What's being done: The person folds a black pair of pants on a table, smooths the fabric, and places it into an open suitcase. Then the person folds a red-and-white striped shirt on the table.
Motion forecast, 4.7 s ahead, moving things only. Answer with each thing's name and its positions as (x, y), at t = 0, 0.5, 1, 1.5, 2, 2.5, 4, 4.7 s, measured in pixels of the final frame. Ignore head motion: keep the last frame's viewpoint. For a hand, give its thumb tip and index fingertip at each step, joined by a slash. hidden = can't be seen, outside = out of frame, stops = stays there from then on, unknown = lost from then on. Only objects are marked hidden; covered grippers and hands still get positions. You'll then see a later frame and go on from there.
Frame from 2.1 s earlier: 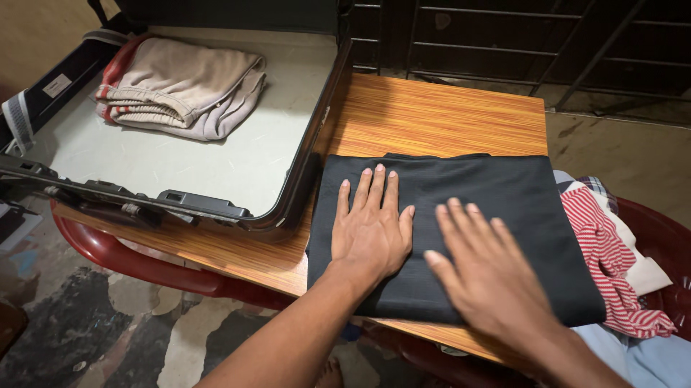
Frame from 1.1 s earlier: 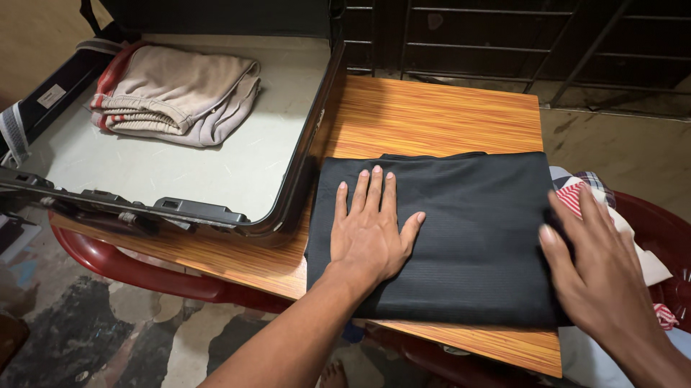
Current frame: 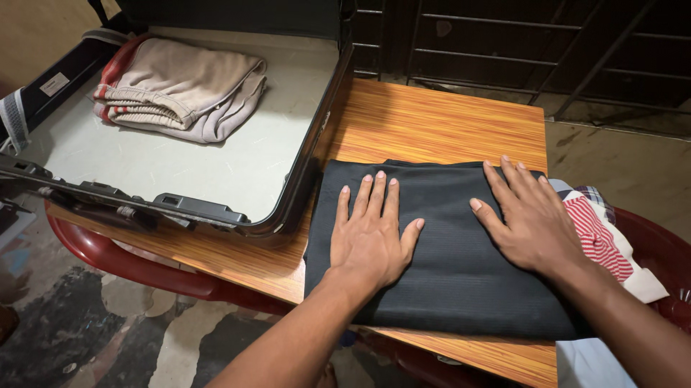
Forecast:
black garment: (445, 242) (445, 242) (445, 242) (445, 242) (445, 242) (445, 242) (485, 223) (476, 194)
left hand: (419, 219)/(391, 177) (540, 228)/(505, 179) (427, 216)/(407, 175) (402, 218)/(380, 180) (413, 269)/(401, 222) (347, 283)/(316, 230) (407, 185)/(418, 190) (367, 151)/(386, 165)
right hand: (477, 204)/(492, 163) (480, 218)/(493, 165) (479, 203)/(494, 162) (478, 202)/(491, 161) (424, 273)/(419, 223) (527, 254)/(560, 223) (455, 261)/(448, 182) (550, 97)/(518, 112)

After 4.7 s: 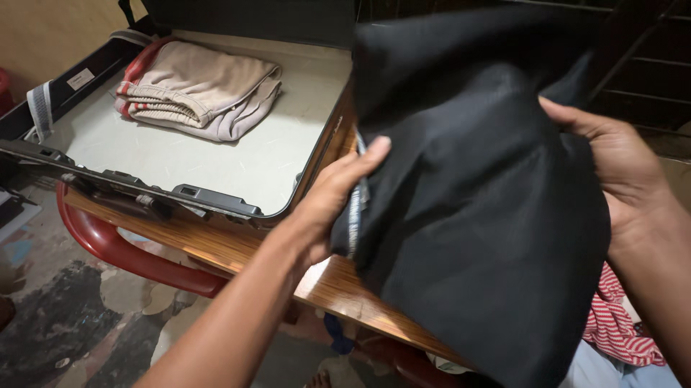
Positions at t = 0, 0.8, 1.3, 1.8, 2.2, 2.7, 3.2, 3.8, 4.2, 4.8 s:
black garment: (475, 189) (498, 265) (468, 221) (448, 246) (454, 227) (452, 235) (467, 241) (466, 252) (453, 265) (451, 275)
left hand: (376, 151)/(392, 167) (414, 205)/(411, 256) (411, 180)/(443, 198) (416, 175)/(417, 191) (402, 167)/(370, 143) (404, 236)/(362, 210) (401, 194)/(426, 212) (408, 253)/(397, 241) (370, 281)/(341, 242) (356, 274)/(376, 272)
right hand: (548, 109)/(518, 121) (553, 205)/(529, 213) (526, 146)/(494, 155) (486, 194)/(488, 182) (508, 180)/(523, 153) (493, 238)/(535, 201) (527, 269)/(500, 268) (522, 301)/(507, 294) (537, 362)/(544, 301) (501, 371)/(483, 324)

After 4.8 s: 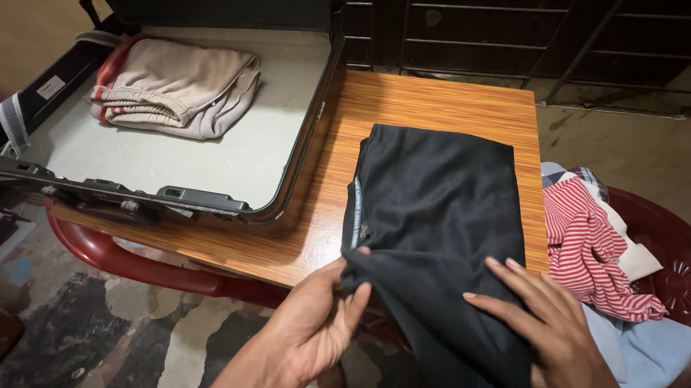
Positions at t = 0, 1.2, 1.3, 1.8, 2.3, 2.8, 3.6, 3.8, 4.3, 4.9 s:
black garment: (441, 248) (459, 215) (455, 214) (464, 203) (459, 190) (452, 185) (456, 190) (457, 196) (415, 179) (401, 237)
left hand: (348, 258)/(369, 253) (431, 196)/(393, 160) (423, 183)/(395, 161) (405, 121)/(380, 137) (394, 121)/(377, 134) (407, 126)/(383, 117) (415, 167)/(404, 163) (421, 172)/(413, 151) (349, 182)/(329, 183) (298, 258)/(328, 248)
right hand: (500, 339)/(479, 296) (491, 208)/(524, 147) (494, 206)/(515, 145) (521, 155)/(529, 169) (510, 132)/(509, 144) (504, 141)/(495, 142) (510, 163)/(499, 163) (500, 184)/(501, 166) (444, 251)/(416, 203) (415, 349)/(385, 301)

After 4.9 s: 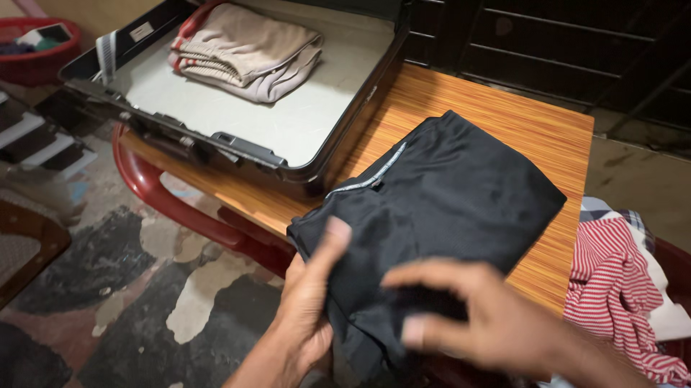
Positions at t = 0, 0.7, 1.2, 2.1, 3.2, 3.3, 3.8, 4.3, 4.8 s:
black garment: (426, 226) (422, 249) (338, 207) (264, 64) (205, 92) (207, 95) (214, 106) (203, 100) (197, 103)
left hand: (327, 222)/(354, 223) (330, 278)/(324, 229) (199, 160)/(210, 138) outside (160, 52)/(173, 56) (162, 54)/(169, 58) (168, 71)/(171, 65) (152, 68)/(153, 36) (182, 49)/(171, 48)
right hand: (416, 332)/(397, 284) (474, 188)/(504, 191) (436, 171)/(455, 165) (316, 48)/(345, 59) (239, 71)/(268, 76) (241, 72)/(260, 82) (235, 75)/(251, 69) (218, 72)/(240, 59) (212, 71)/(223, 74)

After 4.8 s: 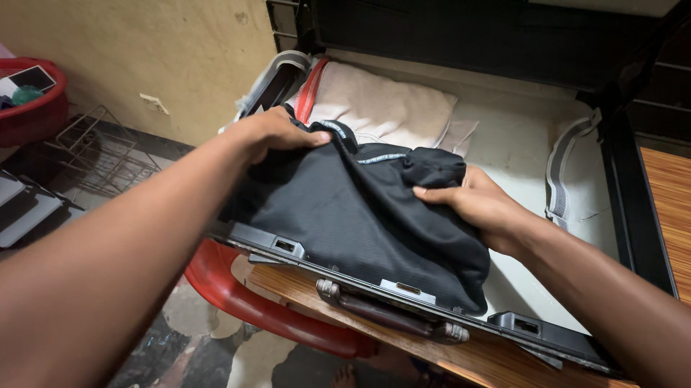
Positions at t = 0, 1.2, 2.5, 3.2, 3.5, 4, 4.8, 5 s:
black garment: (358, 216) (358, 218) (349, 213) (360, 192) stops
left hand: (329, 140)/(289, 127) (371, 164)/(369, 124) (390, 223)/(402, 157) (471, 254)/(474, 194) (475, 254)/(477, 201) outside outside outside
right hand: (420, 191)/(414, 185) (386, 204)/(380, 171) (441, 254)/(476, 230) (525, 292)/(549, 269) (674, 364)/(664, 323) outside outside outside

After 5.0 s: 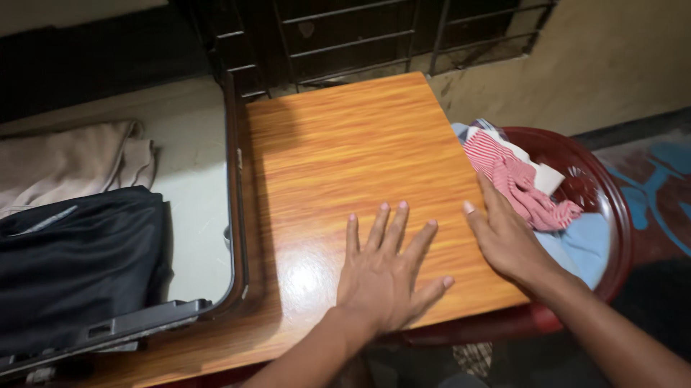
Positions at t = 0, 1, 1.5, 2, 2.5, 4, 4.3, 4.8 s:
red-and-white striped shirt: (516, 181) (517, 178) (570, 93) (420, 172) (436, 144) (408, 212) (416, 217) (424, 222)
left hand: (449, 281)/(429, 220) (464, 228)/(434, 202) (478, 168)/(440, 170) (355, 229)/(354, 224) (349, 168)/(330, 158) (417, 305)/(406, 309) (421, 325)/(405, 343) (391, 189)/(336, 141)
right hand: (468, 207)/(484, 176) (499, 168)/(505, 156) (472, 103)/(460, 58) (430, 180)/(414, 151) (484, 79)/(479, 68) (444, 235)/(431, 233) (536, 321)/(523, 325) (420, 162)/(435, 107)

